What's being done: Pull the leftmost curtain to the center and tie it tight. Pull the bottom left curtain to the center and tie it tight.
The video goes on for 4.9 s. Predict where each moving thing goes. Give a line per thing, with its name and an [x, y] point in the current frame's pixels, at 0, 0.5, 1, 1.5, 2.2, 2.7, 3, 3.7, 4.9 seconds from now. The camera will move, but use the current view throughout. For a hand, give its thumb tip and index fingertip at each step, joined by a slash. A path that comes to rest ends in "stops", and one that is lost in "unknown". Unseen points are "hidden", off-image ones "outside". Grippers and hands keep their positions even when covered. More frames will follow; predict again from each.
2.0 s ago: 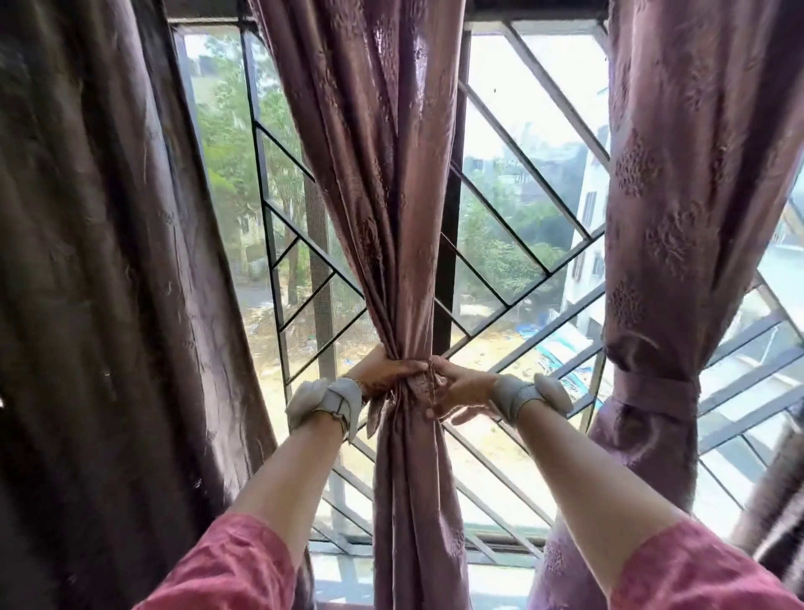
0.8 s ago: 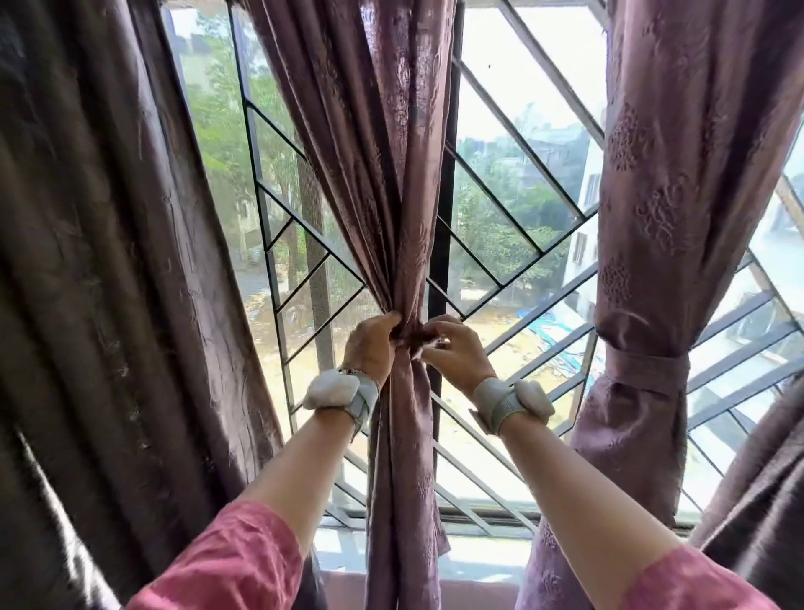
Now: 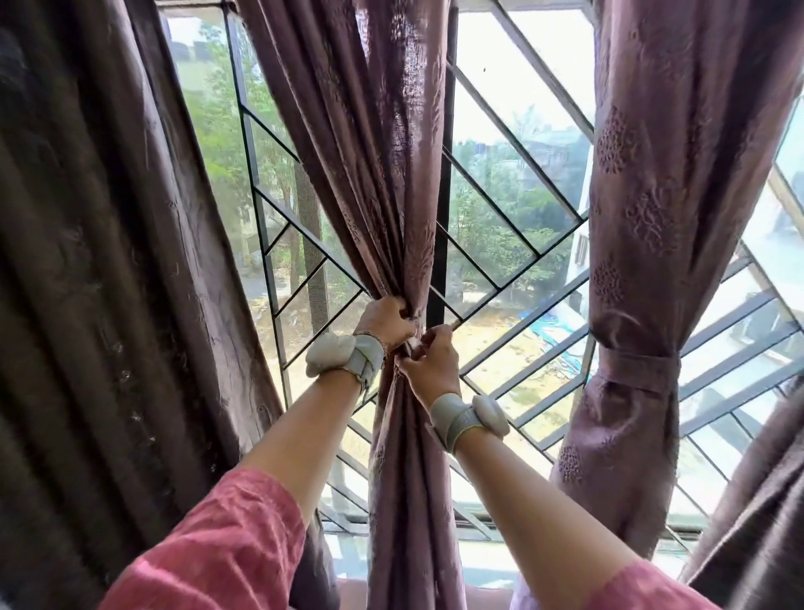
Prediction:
mauve floral curtain: [396, 252] [382, 258] [360, 256] [371, 254] [345, 254] stops
dark purple leaf-pattern curtain: [132, 289] [132, 289] [132, 289] [132, 289] [132, 289] [25, 288] outside [44, 255] [123, 259]
left hand: [412, 329]/[405, 321] [387, 339]/[390, 334] [381, 347]/[381, 343] [394, 328]/[388, 332] [253, 313]/[250, 306] [130, 297]/[40, 279] [150, 301]/[147, 272] [153, 283]/[100, 269] [165, 355]/[163, 346]
right hand: [402, 359]/[423, 342] [411, 366]/[402, 344] [386, 349]/[392, 330] [394, 356]/[404, 340] [280, 323]/[281, 312] [122, 284]/[208, 259] [90, 274]/[179, 252] [190, 261]/[201, 261] [218, 297]/[240, 282]

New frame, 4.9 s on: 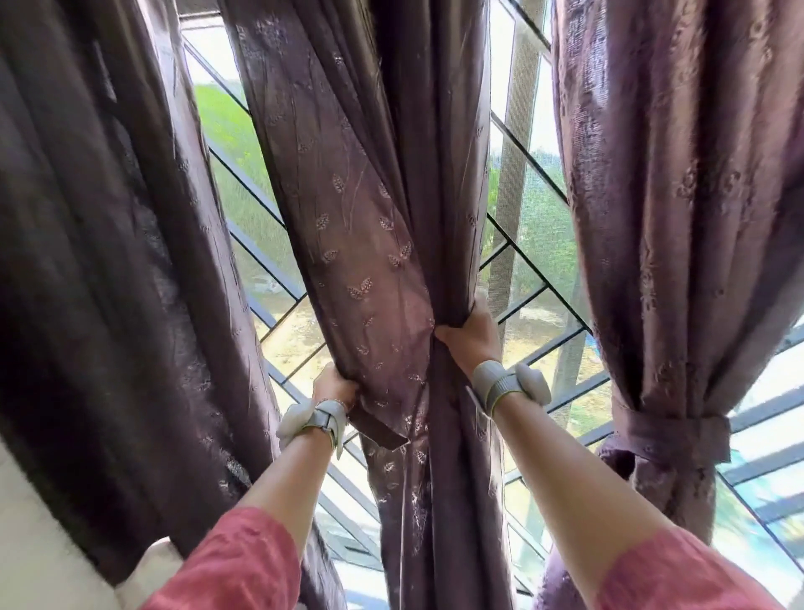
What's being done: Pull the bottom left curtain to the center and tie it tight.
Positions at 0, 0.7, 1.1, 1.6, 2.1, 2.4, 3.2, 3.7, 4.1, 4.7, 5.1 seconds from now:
dark purple leaf-pattern curtain: [402, 289] [388, 308] [402, 302] [398, 303] [405, 305] [413, 304] [413, 307] [401, 301] [400, 295] [395, 299] [393, 296]
left hand: [357, 387]/[350, 374] [400, 396]/[397, 373] [404, 390]/[400, 377] [418, 390]/[412, 380] [415, 385]/[409, 375] [423, 378]/[407, 388] [420, 381]/[407, 380] [417, 389]/[404, 369] [402, 381]/[397, 377] [391, 396]/[374, 368] [378, 395]/[384, 355]
right hand: [436, 329]/[457, 311] [384, 420]/[384, 395] [392, 398]/[415, 384] [413, 395]/[424, 377] [461, 390]/[462, 379] [460, 381]/[461, 378] [426, 402]/[434, 392] [416, 412]/[414, 390] [395, 407]/[403, 402] [432, 380]/[431, 376] [434, 387]/[429, 373]

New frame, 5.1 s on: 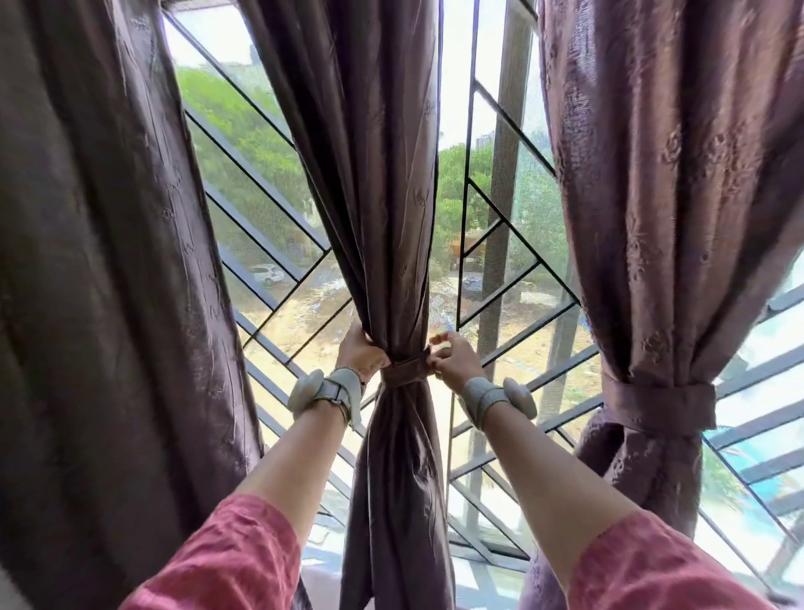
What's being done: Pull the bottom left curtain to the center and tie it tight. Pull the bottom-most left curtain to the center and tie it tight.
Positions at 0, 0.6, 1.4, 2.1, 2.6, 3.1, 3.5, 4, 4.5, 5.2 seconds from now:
dark purple leaf-pattern curtain: [391, 277] [383, 280] [384, 236] stops
dark purple curtain: [119, 302] [119, 302] outside outside [36, 231] [59, 229] [14, 231] [14, 235] outside [8, 234]
left hand: [378, 369]/[382, 332] [374, 359]/[373, 352] [104, 298]/outside [108, 281]/[116, 278] [60, 263]/[49, 285] [121, 261]/[136, 264] [120, 265]/[144, 264] [12, 248]/[44, 260] [96, 283]/[107, 286] [102, 317]/[111, 302]
right hand: [431, 361]/[426, 348] [413, 339]/[407, 331] [128, 278]/[174, 262] [152, 261]/[160, 256] [169, 261]/[175, 251] [187, 250]/[199, 242] [89, 258]/[125, 241] [102, 269]/[107, 257] [90, 256]/[110, 250] [87, 295]/[82, 287]

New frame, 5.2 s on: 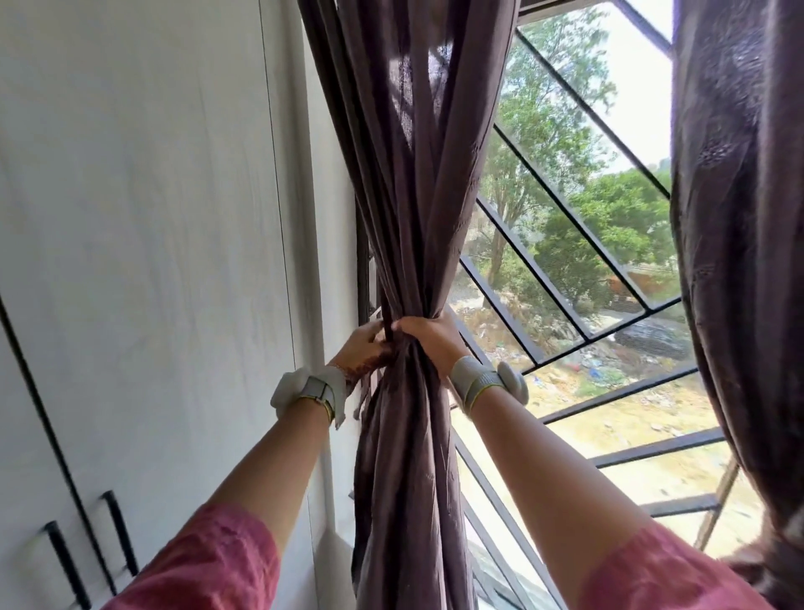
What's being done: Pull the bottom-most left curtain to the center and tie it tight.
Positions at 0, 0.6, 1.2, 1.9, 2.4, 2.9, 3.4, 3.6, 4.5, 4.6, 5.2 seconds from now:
dark purple curtain: [412, 277] [406, 278] [401, 286] [419, 286] [436, 286] [426, 281] [425, 280] [422, 275] [421, 290] [426, 294] [427, 294]
left hand: [395, 350]/[401, 334] [377, 357]/[356, 355] [419, 351]/[410, 342] [418, 348]/[407, 340] [438, 341]/[440, 340] [415, 330]/[426, 334] [416, 341]/[427, 344] [423, 333]/[424, 338] [437, 352]/[433, 347] [445, 354]/[437, 354] [438, 350]/[434, 341]
right hand: [395, 329]/[393, 320] [402, 330]/[402, 322] [382, 383]/[377, 359] [429, 359]/[436, 362] [440, 351]/[438, 334] [438, 383]/[423, 336] [432, 328]/[432, 319] [441, 321]/[449, 312] [463, 356]/[443, 341] [463, 360]/[457, 345] [437, 379]/[447, 368]

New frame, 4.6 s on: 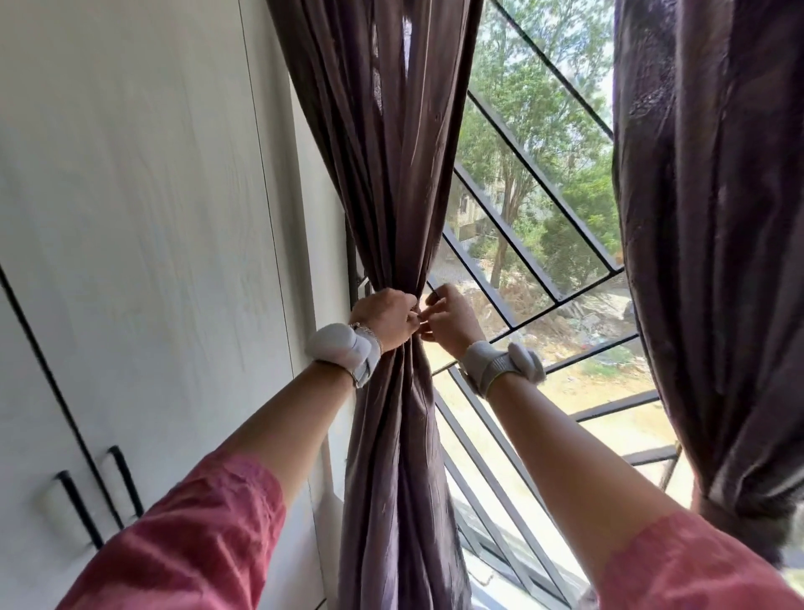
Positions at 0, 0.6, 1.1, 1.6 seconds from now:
left hand: [415, 315]/[408, 315] [406, 309]/[404, 302] [392, 304]/[375, 290] [381, 343]/[380, 356]
right hand: [433, 320]/[425, 306] [408, 338]/[416, 327] [423, 358]/[417, 345] [411, 331]/[413, 318]

